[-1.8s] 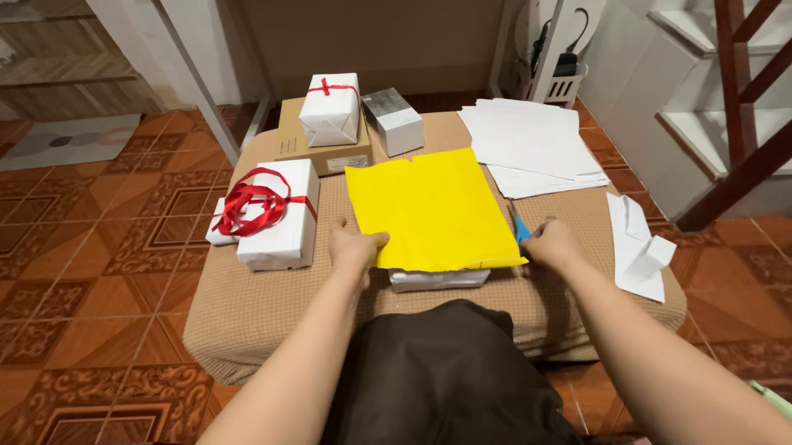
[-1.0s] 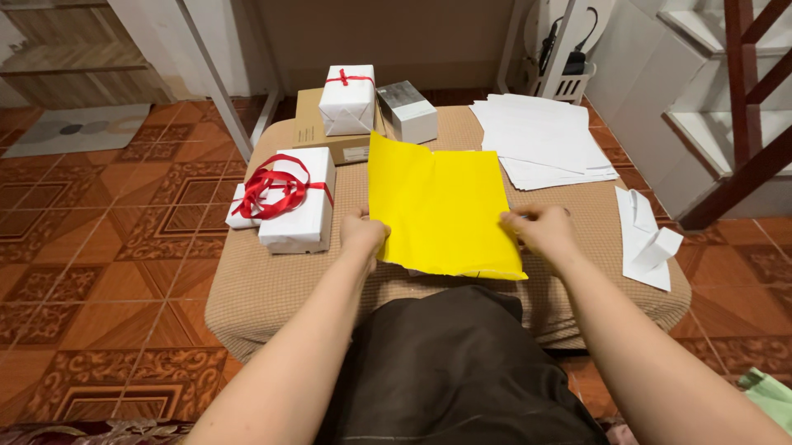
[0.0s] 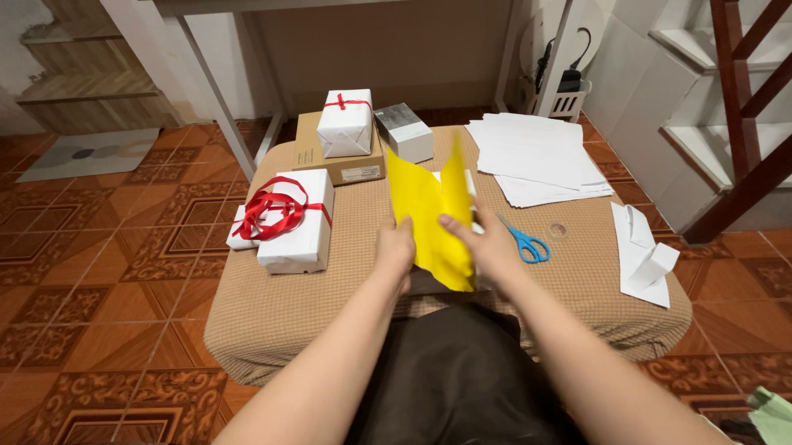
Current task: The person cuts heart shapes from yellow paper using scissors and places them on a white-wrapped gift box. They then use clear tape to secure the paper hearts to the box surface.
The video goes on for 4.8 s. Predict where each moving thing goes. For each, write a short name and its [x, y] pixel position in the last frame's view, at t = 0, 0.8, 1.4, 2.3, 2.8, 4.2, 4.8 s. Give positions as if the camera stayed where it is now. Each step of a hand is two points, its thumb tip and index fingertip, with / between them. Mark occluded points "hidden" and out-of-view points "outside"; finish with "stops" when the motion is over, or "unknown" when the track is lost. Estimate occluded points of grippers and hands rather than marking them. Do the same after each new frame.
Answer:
yellow paper sheet: [436, 220] [474, 183] [460, 236] [480, 247] [465, 276] [454, 241] [440, 240]
left hand: [408, 215]/[409, 212] [445, 186]/[410, 180] [431, 237]/[438, 217] [431, 181]/[432, 187] [447, 172]/[443, 187] [442, 237]/[440, 226] [429, 237]/[427, 231]
right hand: [450, 224]/[469, 200] [478, 216]/[474, 186] [481, 199]/[486, 163] [446, 190]/[453, 204] [461, 207]/[458, 224] [482, 180]/[468, 190] [532, 258]/[545, 253]

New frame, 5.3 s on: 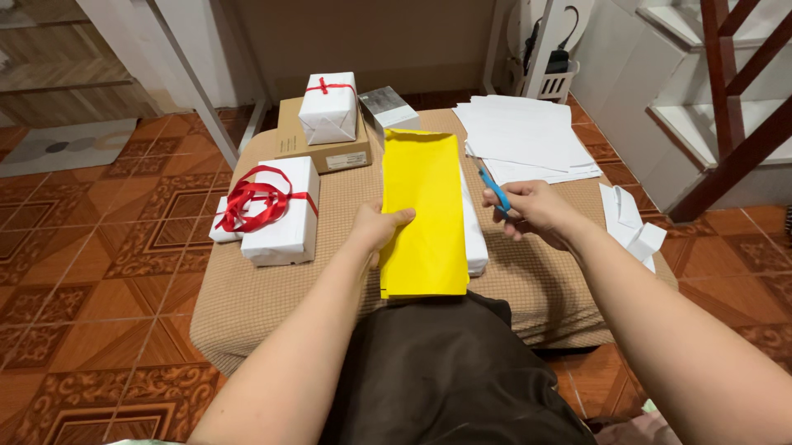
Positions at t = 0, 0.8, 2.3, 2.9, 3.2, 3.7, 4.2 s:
yellow paper sheet: [423, 214] [420, 212] [405, 163] [407, 150] [419, 136] [438, 125] [439, 127]
blue-handled scissors: [491, 185] [478, 184] [485, 185] [487, 190] [492, 196] [484, 209] [462, 213]
left hand: [412, 212]/[408, 204] [410, 211]/[409, 205] [448, 177]/[437, 172] [441, 175]/[434, 167] [440, 171]/[435, 167] [431, 167]/[404, 162] [428, 189]/[429, 159]
right hand: [491, 195]/[491, 209] [480, 195]/[480, 211] [486, 194]/[476, 216] [495, 200]/[491, 220] [502, 207]/[501, 225] [492, 219]/[492, 237] [469, 217]/[463, 243]

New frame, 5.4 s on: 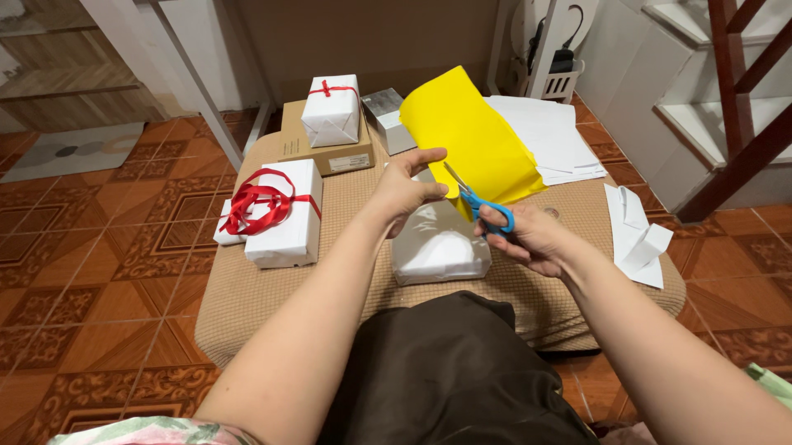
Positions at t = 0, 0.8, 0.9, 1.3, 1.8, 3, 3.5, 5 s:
yellow paper sheet: [470, 140] [485, 132] [487, 131] [493, 139] [485, 144] [376, 177] [374, 177] [413, 152]
blue-handled scissors: [475, 201] [487, 204] [488, 203] [484, 206] [481, 212] [485, 172] [488, 173] [523, 129]
left hand: [443, 191]/[443, 154] [446, 198]/[452, 155] [445, 198]/[453, 155] [447, 207]/[462, 164] [444, 210]/[455, 168] [363, 190]/[351, 179] [366, 191]/[337, 186] [409, 209]/[405, 195]
right hand: [486, 207]/[482, 232] [501, 210]/[500, 233] [503, 211]/[501, 233] [498, 215]/[497, 234] [493, 223]/[495, 238] [471, 198]/[479, 196] [473, 191]/[481, 191] [500, 134]/[502, 133]

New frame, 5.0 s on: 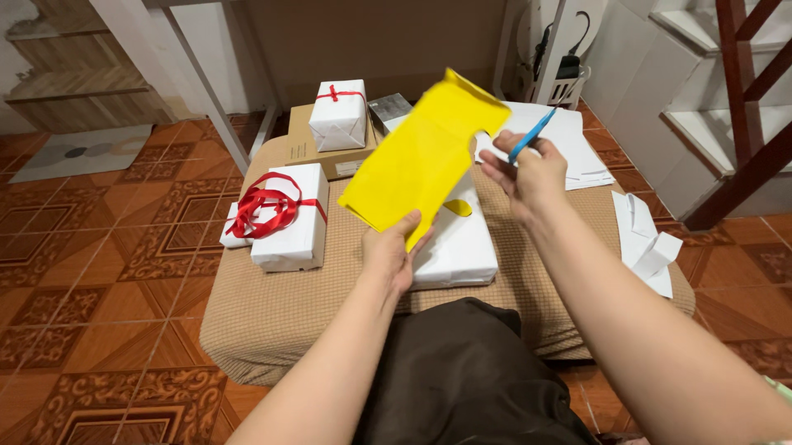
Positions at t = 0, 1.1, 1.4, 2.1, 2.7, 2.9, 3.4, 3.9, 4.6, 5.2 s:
yellow paper sheet: [421, 158] [420, 144] [419, 142] [433, 142] [437, 138] [444, 133] [434, 144] [454, 142] [457, 133] [472, 132]
blue-handled scissors: [531, 136] [477, 176] [479, 177] [490, 173] [488, 182] [487, 182] [470, 194] [475, 199] [466, 201] [473, 195]
left hand: [416, 214]/[411, 200] [427, 203]/[415, 194] [424, 205]/[412, 195] [425, 201]/[417, 189] [411, 197]/[404, 187] [395, 174]/[388, 167] [439, 180]/[428, 173] [439, 184]/[431, 172] [430, 165]/[413, 161] [441, 170]/[425, 165]
right hand: [507, 141]/[509, 139] [465, 189]/[480, 215] [468, 191]/[479, 214] [483, 185]/[493, 212] [483, 192]/[495, 217] [483, 191]/[490, 218] [467, 202]/[470, 230] [475, 209]/[483, 237] [467, 206]/[466, 241] [475, 204]/[478, 234]

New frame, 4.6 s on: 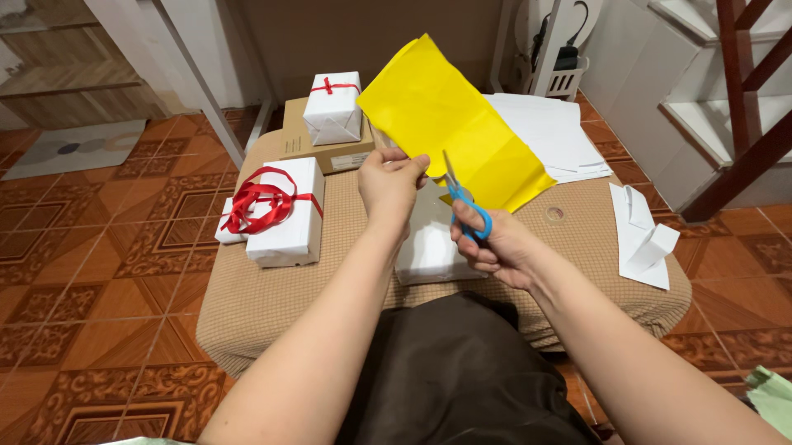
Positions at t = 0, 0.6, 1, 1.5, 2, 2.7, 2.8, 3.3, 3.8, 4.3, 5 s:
yellow paper sheet: [452, 126] [467, 126] [470, 132] [474, 145] [484, 151] [477, 174] [477, 178] [472, 195] [465, 214] [468, 224] [452, 242]
blue-handled scissors: [460, 195] [468, 189] [469, 196] [466, 192] [468, 195] [465, 197] [464, 197] [464, 206] [461, 218] [460, 215] [462, 208]
small yellow paper heart: hidden hidden hidden hidden [442, 180] [439, 185] [440, 187] [439, 194] [440, 206] [441, 212] [421, 196]
left hand: [424, 159]/[408, 156] [435, 165]/[420, 159] [434, 169]/[420, 162] [436, 163]/[430, 162] [438, 165]/[433, 166] [437, 173]/[431, 173] [438, 176]/[432, 176] [438, 185]/[434, 185] [437, 196]/[436, 197] [438, 204]/[436, 203] [417, 200]/[408, 183]
right hand: [462, 201]/[460, 236] [470, 199]/[473, 228] [470, 207]/[478, 236] [469, 199]/[466, 232] [473, 208]/[478, 236] [470, 207]/[473, 238] [469, 208]/[474, 238] [461, 219]/[471, 237] [456, 232]/[468, 247] [453, 227]/[465, 248] [456, 215]/[463, 244]

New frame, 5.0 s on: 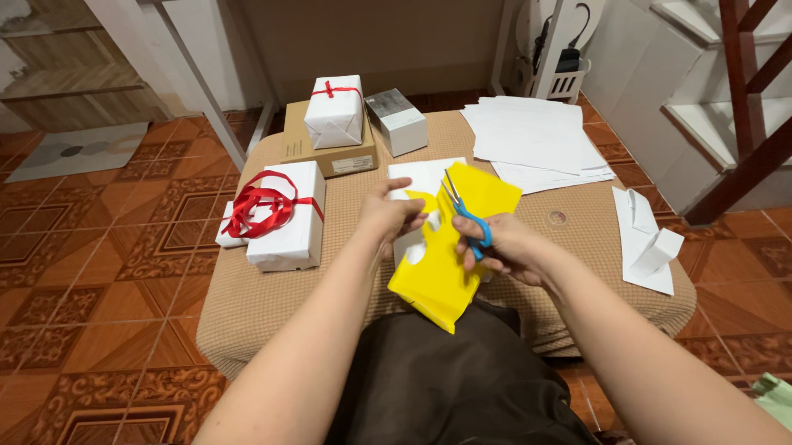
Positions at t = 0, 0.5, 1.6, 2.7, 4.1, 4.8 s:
yellow paper sheet: [453, 245] [453, 245] [434, 233] [420, 158] stops
blue-handled scissors: [464, 213] [476, 213] [504, 154] [511, 158] [476, 197] [480, 193]
left hand: [419, 204]/[410, 187] [408, 198]/[400, 196] [421, 209]/[426, 186] [361, 200]/[383, 190] [433, 194]/[422, 176] [437, 196]/[431, 177]
right hand: [458, 219]/[465, 249] [468, 220]/[477, 250] [486, 179]/[486, 161] [479, 180]/[476, 173] [467, 208]/[477, 242] [471, 203]/[478, 238]

